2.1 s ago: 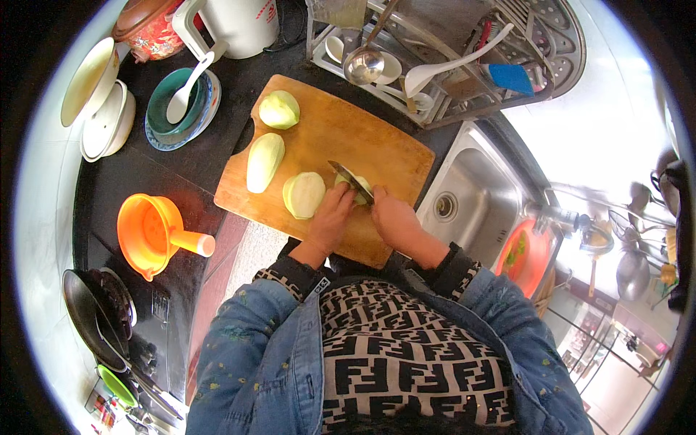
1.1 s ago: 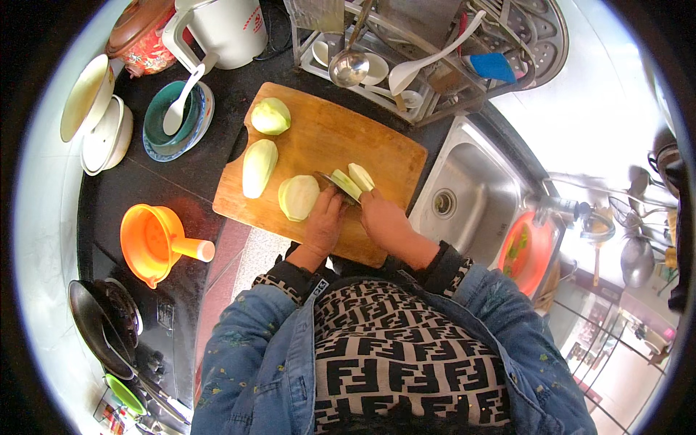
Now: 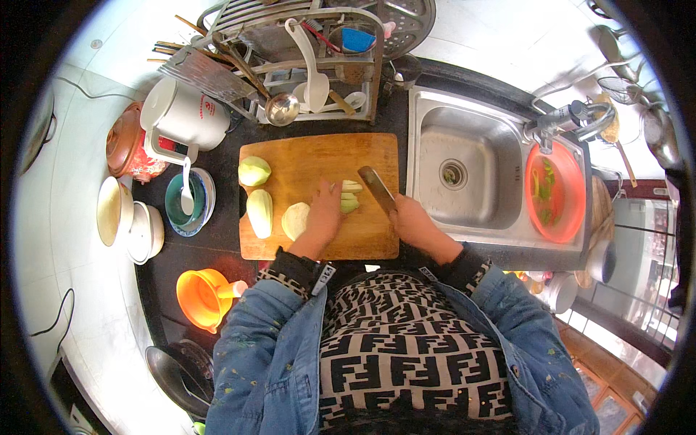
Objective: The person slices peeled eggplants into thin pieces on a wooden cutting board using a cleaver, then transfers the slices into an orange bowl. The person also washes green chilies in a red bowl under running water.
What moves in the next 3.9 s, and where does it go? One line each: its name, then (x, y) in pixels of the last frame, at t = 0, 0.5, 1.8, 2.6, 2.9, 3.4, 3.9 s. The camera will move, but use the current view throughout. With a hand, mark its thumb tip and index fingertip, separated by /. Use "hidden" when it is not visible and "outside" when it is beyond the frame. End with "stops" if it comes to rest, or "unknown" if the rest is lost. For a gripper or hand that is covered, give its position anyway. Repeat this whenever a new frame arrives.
cleaver with wooden handle: (378, 190) (370, 184) (350, 192) (380, 202) (373, 196) (346, 181) (207, 297)
peeled eggplant piece: (349, 197) (356, 197) (358, 194) (359, 196) (361, 193) (331, 188) (199, 296)
left hand: (343, 215)/(338, 179) (357, 216)/(340, 183) (350, 210)/(344, 190) (360, 216)/(353, 181) (364, 213)/(349, 181) (340, 209)/(316, 175) (216, 298)/(190, 287)
right hand: (393, 212)/(394, 207) (387, 206)/(391, 200) (360, 213)/(364, 211) (385, 212)/(380, 210) (377, 211)/(370, 205) (353, 215)/(350, 206) (219, 304)/(220, 298)

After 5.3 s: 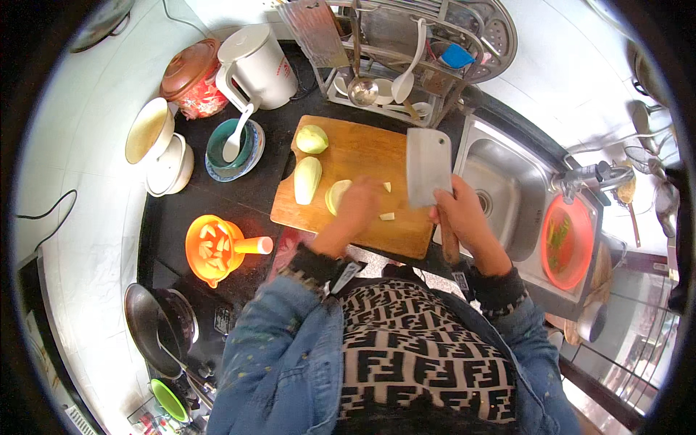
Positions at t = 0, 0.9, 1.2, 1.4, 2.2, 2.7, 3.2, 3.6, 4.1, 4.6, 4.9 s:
cleaver with wooden handle: (431, 174) (436, 190) (420, 185) (414, 189) (441, 203) (396, 192) (385, 189) (393, 185) (390, 191) (382, 188) (385, 185)
peeled eggplant piece: (337, 197) (337, 197) (337, 197) (337, 197) (375, 193) (370, 207) (378, 198) stops
left hand: (374, 200)/(378, 187) (386, 218)/(390, 213) (322, 198)/(320, 190) (219, 220)/(214, 214) (367, 206)/(369, 186) (359, 222)/(346, 209) (372, 205)/(362, 196) (381, 204)/(364, 195) stops
right hand: (437, 190)/(432, 186) (446, 207)/(440, 203) (430, 203)/(425, 195) (422, 206)/(418, 200) (446, 217)/(441, 215) (413, 207)/(411, 199) (405, 212)/(404, 205) (411, 207)/(410, 197) (411, 213)/(410, 203) (400, 210)/(402, 201) (405, 207)/(406, 199)

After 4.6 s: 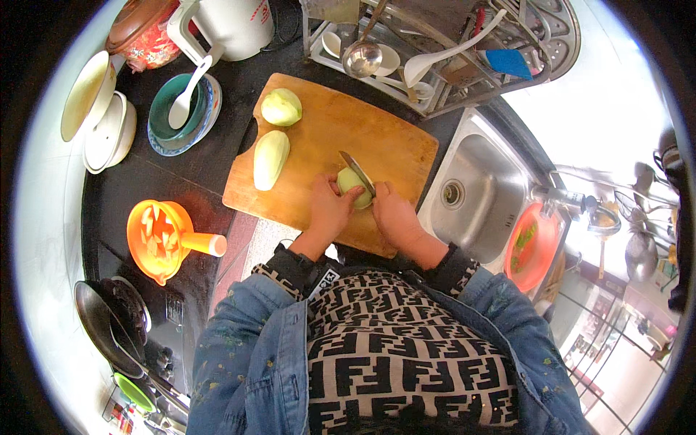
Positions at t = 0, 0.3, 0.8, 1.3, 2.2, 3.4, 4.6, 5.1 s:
cleaver with wooden handle: (359, 174) (363, 173) (366, 186) (357, 177) (359, 188) (406, 212) (384, 196) (389, 197)
peeled eggplant piece: (353, 187) (355, 186) (357, 184) (357, 182) (359, 182) (370, 190) (375, 196) (374, 194)
left hand: (357, 190)/(336, 183) (359, 187)/(337, 180) (357, 189)/(337, 179) (361, 190)/(342, 182) (352, 193)/(339, 184) (331, 196)/(383, 165) (361, 218)/(352, 169) (356, 221)/(352, 176)
right hand: (376, 203)/(379, 193) (383, 202)/(385, 193) (391, 213)/(391, 206) (373, 208)/(379, 200) (382, 214)/(383, 206) (410, 235)/(411, 231) (397, 237)/(401, 222) (398, 230)/(404, 226)

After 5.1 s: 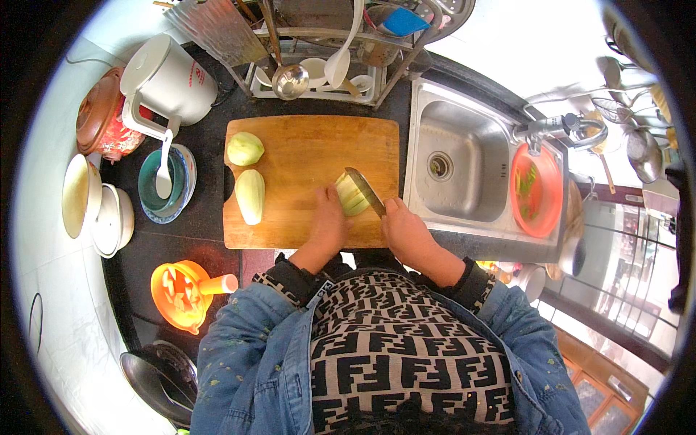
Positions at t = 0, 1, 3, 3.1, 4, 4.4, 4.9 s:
cleaver with wooden handle: (367, 191) (349, 191) (214, 241) (203, 251) (212, 258) (226, 236) (347, 178)
peeled eggplant piece: (352, 194) (354, 193) (208, 255) (198, 265) (187, 287) (185, 271) hidden
left hand: (349, 223)/(330, 185) (349, 212)/(337, 188) (247, 246)/(205, 234) (215, 261)/(176, 256) (176, 280)/(166, 274) (204, 284)/(196, 274) (199, 234)/(189, 224)
right hand: (386, 219)/(390, 213) (375, 216)/(374, 207) (241, 269)/(235, 261) (223, 281)/(218, 274) (225, 270)/(224, 264) (240, 253)/(239, 246) (358, 199)/(352, 194)

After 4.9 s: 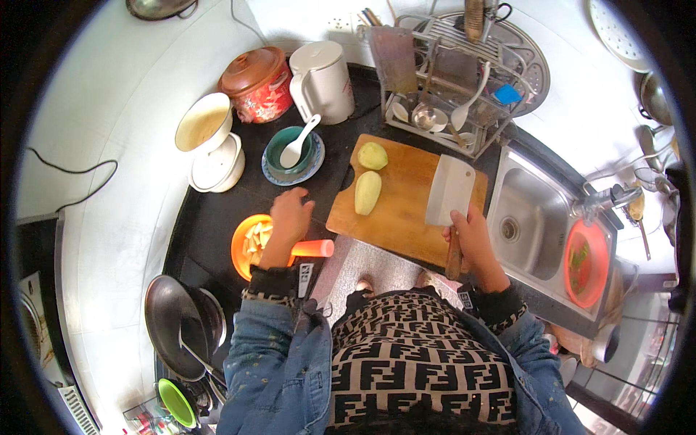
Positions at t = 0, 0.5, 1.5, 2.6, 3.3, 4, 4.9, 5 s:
cleaver with wooden handle: (450, 196) (483, 236) (439, 210) (447, 225) (438, 214) (429, 216) (439, 227) (433, 225)
round peeled eggplant piece: (372, 156) (367, 154) (425, 219) (427, 223) (428, 221) (429, 227) (428, 219) (428, 220)
left hand: (310, 203)/(303, 193) (377, 155)/(350, 143) (429, 218)/(410, 212) (438, 225)/(422, 235) (436, 224)/(425, 235) (435, 228)/(414, 230) (433, 228)/(419, 235) (435, 229)/(421, 234)
right hand: (455, 212)/(450, 210) (488, 251)/(486, 253) (456, 233)/(453, 225) (467, 250)/(463, 240) (456, 235)/(456, 230) (448, 238)/(449, 232) (459, 247)/(460, 241) (455, 245)/(455, 239)

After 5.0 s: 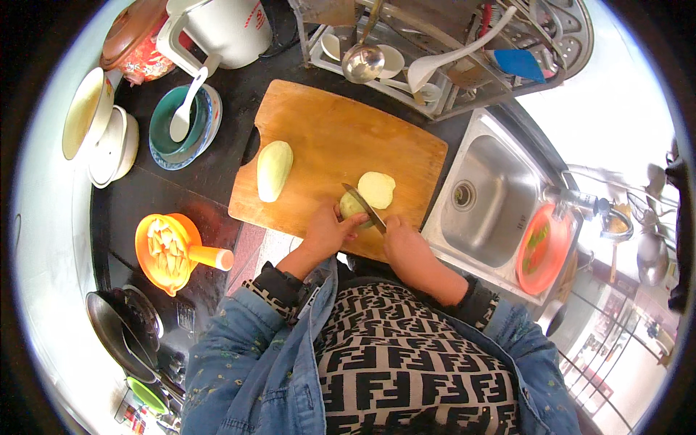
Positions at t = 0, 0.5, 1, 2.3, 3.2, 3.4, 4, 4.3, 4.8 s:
cleaver with wooden handle: (365, 208) (367, 202) (372, 218) (372, 219) (351, 204) (376, 204) (404, 221) stops
left hand: (367, 215)/(351, 216) (361, 213)/(343, 215) (358, 211)/(339, 216) (352, 213)/(339, 213) (349, 210)/(337, 206) (351, 210)/(336, 204) (357, 207)/(334, 192) (356, 201)/(330, 187) (355, 197)/(336, 183)
right hand: (393, 237)/(393, 228) (387, 234)/(391, 225) (394, 248)/(399, 238) (392, 246)/(397, 235) (372, 234)/(377, 228) (393, 235)/(402, 230) (413, 245)/(419, 239) stops

